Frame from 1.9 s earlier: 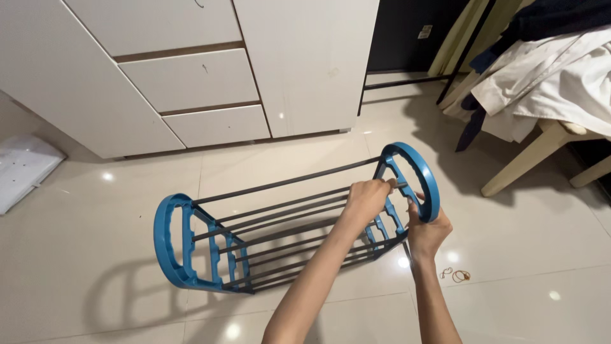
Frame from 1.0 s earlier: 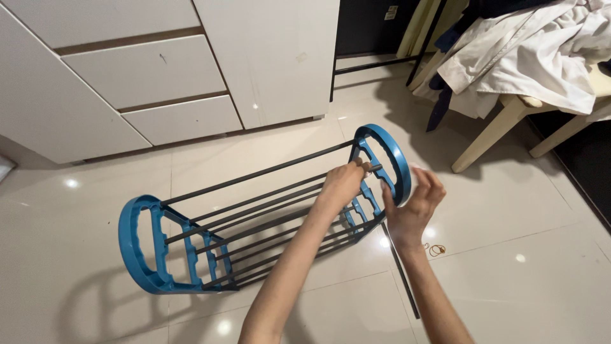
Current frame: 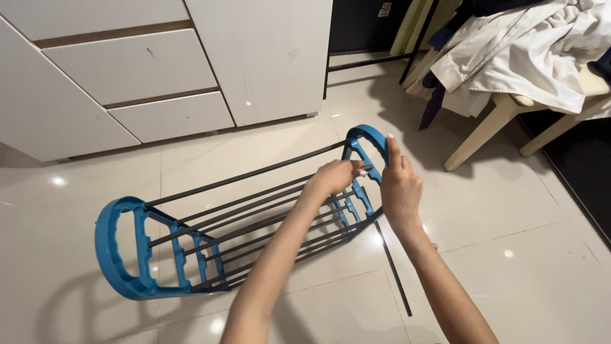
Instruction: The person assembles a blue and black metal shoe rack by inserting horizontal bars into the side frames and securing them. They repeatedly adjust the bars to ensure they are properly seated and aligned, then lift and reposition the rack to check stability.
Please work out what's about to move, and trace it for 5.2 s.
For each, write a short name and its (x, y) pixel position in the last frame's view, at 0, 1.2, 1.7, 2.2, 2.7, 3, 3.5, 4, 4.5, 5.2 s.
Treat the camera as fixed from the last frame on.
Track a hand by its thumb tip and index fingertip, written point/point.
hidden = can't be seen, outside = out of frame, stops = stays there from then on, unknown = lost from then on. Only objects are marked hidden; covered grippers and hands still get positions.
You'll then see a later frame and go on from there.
blue and black shoe rack: (248, 218) (243, 218) (242, 220) (242, 220) (244, 215) (246, 220) (255, 211) (259, 212) (265, 208) (240, 207)
left hand: (363, 170)/(361, 171) (356, 174)/(355, 173) (355, 176)/(353, 176) (358, 177)/(350, 178) (355, 176)/(346, 175) (353, 183)/(340, 183) (359, 185)/(349, 184) (357, 189)/(347, 187) (255, 204)/(244, 198) (364, 235)/(366, 223)
right hand: (392, 165)/(393, 135) (368, 181)/(388, 136) (370, 180)/(388, 136) (371, 180)/(391, 137) (375, 174)/(393, 140) (377, 185)/(378, 170) (384, 201)/(380, 177) (388, 206)/(384, 180) (387, 205)/(383, 179) (382, 228)/(397, 193)

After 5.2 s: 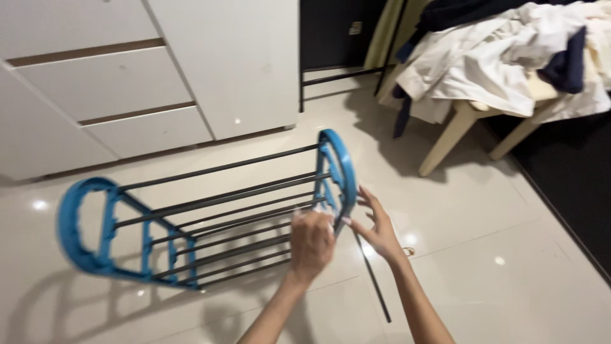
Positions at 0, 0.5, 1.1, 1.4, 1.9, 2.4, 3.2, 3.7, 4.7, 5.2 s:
blue and black shoe rack: (220, 212) (225, 216) (225, 216) (225, 216) (225, 216) (225, 216) (260, 211) (289, 205) (296, 215) (300, 217)
black metal rod: (371, 274) (371, 274) (366, 255) (370, 254) (388, 212) (376, 178) (239, 233) (266, 226) (275, 227) (301, 200)
left hand: (331, 229)/(330, 217) (369, 244)/(375, 230) (365, 255)/(364, 244) (370, 253)/(363, 241) (391, 220)/(390, 214) (348, 239)/(351, 224) (109, 228)/(100, 216) (143, 235)/(137, 205) (146, 233)/(142, 232) (149, 240)/(135, 235)
right hand: (349, 223)/(362, 189) (382, 243)/(385, 233) (365, 263)/(372, 254) (368, 255)/(372, 254) (381, 229)/(386, 226) (388, 208)/(377, 224) (233, 237)/(252, 231) (188, 245)/(191, 232) (202, 245)/(167, 234) (198, 233)/(188, 220)

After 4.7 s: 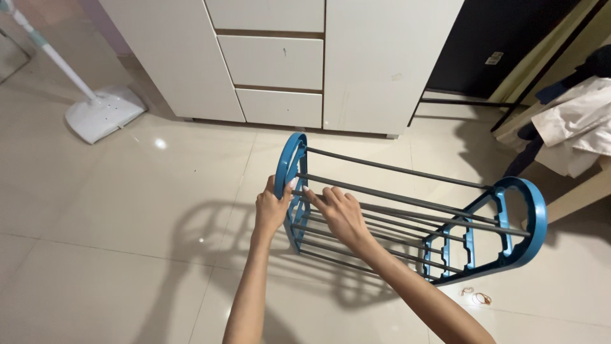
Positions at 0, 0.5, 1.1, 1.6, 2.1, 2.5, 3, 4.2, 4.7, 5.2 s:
blue and black shoe rack: (396, 215) (401, 218) (393, 211) (388, 213) (390, 215) (395, 217) (393, 208) (362, 210) (344, 202) (327, 185)
black metal rod: (406, 213) (441, 197) (418, 220) (403, 237) (399, 239) (390, 241) (392, 228) (365, 236) (355, 227) (347, 205)
left hand: (292, 181)/(285, 179) (295, 188)/(281, 180) (282, 195)/(279, 196) (277, 195)/(274, 188) (269, 188)/(285, 202) (267, 187)/(284, 202) (286, 199)/(278, 202) (450, 265)/(449, 250) (445, 242)/(467, 239) (433, 215)/(449, 205)
right hand: (329, 207)/(308, 188) (328, 196)/(323, 182) (326, 218)/(305, 200) (318, 221)/(302, 202) (307, 219)/(303, 206) (307, 221)/(296, 206) (297, 215)/(292, 208) (497, 250)/(533, 234) (493, 223)/(505, 211) (462, 230)/(466, 204)

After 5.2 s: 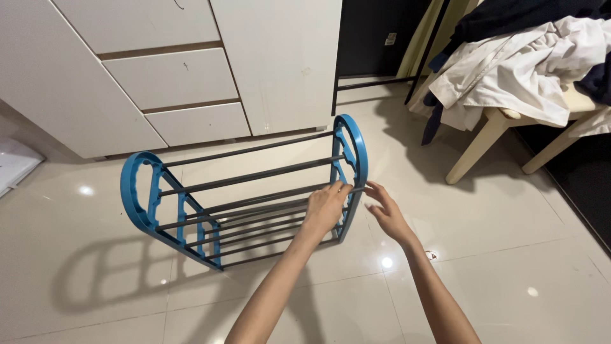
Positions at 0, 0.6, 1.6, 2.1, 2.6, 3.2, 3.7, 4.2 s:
black metal rod: (253, 177) (253, 177) (257, 192) stops
black metal rod: (260, 209) (262, 212) (255, 217) (254, 214) (254, 215) (251, 219) (253, 215) (255, 220)
left hand: (339, 198)/(351, 186) (360, 198)/(357, 192) (345, 196)/(357, 185) (353, 198)/(352, 189) (354, 198)/(353, 192) (353, 199)/(354, 196) (351, 206)/(345, 200) (348, 206)/(343, 202)
right hand: (367, 206)/(366, 182) (356, 198)/(358, 180) (359, 194)/(361, 171) (359, 194)/(365, 168) (356, 196)/(359, 177) (355, 198)/(362, 180) (359, 197)/(361, 182) (357, 211)/(362, 196)

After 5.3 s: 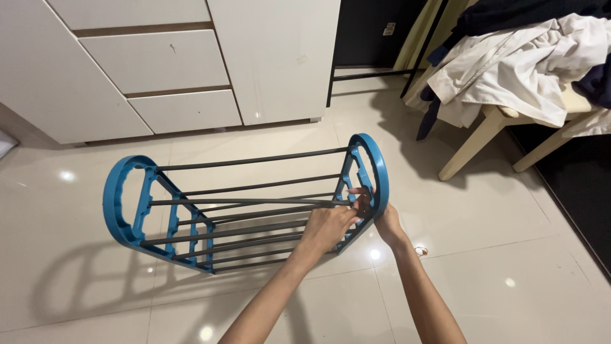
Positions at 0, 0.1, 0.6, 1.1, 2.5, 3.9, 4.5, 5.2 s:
black metal rod: (251, 201) (251, 201) (251, 201) (253, 195) (249, 188) (246, 185) stops
left hand: (359, 221)/(351, 218) (358, 222)/(352, 219) (359, 222)/(355, 221) (348, 204)/(343, 211) (349, 185)/(351, 167) (346, 178)/(343, 175) (341, 175)/(345, 174) (347, 183)/(348, 184)
right hand: (376, 188)/(352, 193) (375, 188)/(351, 193) (372, 190)/(350, 195) (365, 186)/(363, 177) (363, 194)/(351, 156) stops

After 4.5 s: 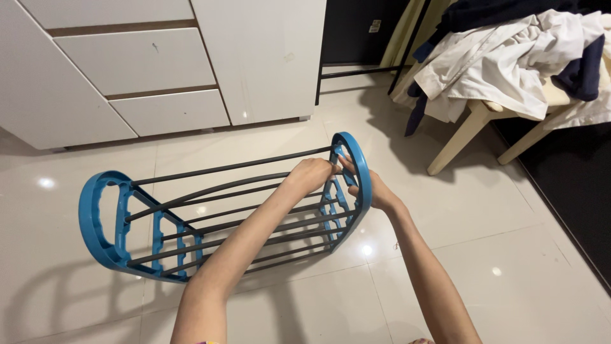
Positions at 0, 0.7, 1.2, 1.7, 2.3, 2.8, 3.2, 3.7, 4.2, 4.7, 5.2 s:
black metal rod: (232, 183) (235, 186) (234, 185) (232, 184) (234, 190) (236, 187) (235, 188) (238, 196) (238, 195) (242, 194) (244, 190)
left hand: (331, 174)/(334, 172) (337, 181)/(338, 182) (330, 183)/(337, 182) (330, 180)/(334, 180) (332, 179)/(330, 177) (329, 177)/(330, 175) (336, 180)/(321, 178) (341, 181)/(327, 180) (333, 182)/(321, 180) (335, 182)/(327, 180) (343, 220)/(334, 215)
right hand: (355, 194)/(341, 155) (354, 190)/(341, 153) (355, 192)/(341, 154) (354, 192)/(340, 155) (353, 190)/(342, 154) (346, 185)/(345, 155) (345, 160)/(345, 181) (344, 157)/(343, 177) (345, 157)/(337, 174) (349, 161)/(342, 175) (378, 180)/(358, 178)

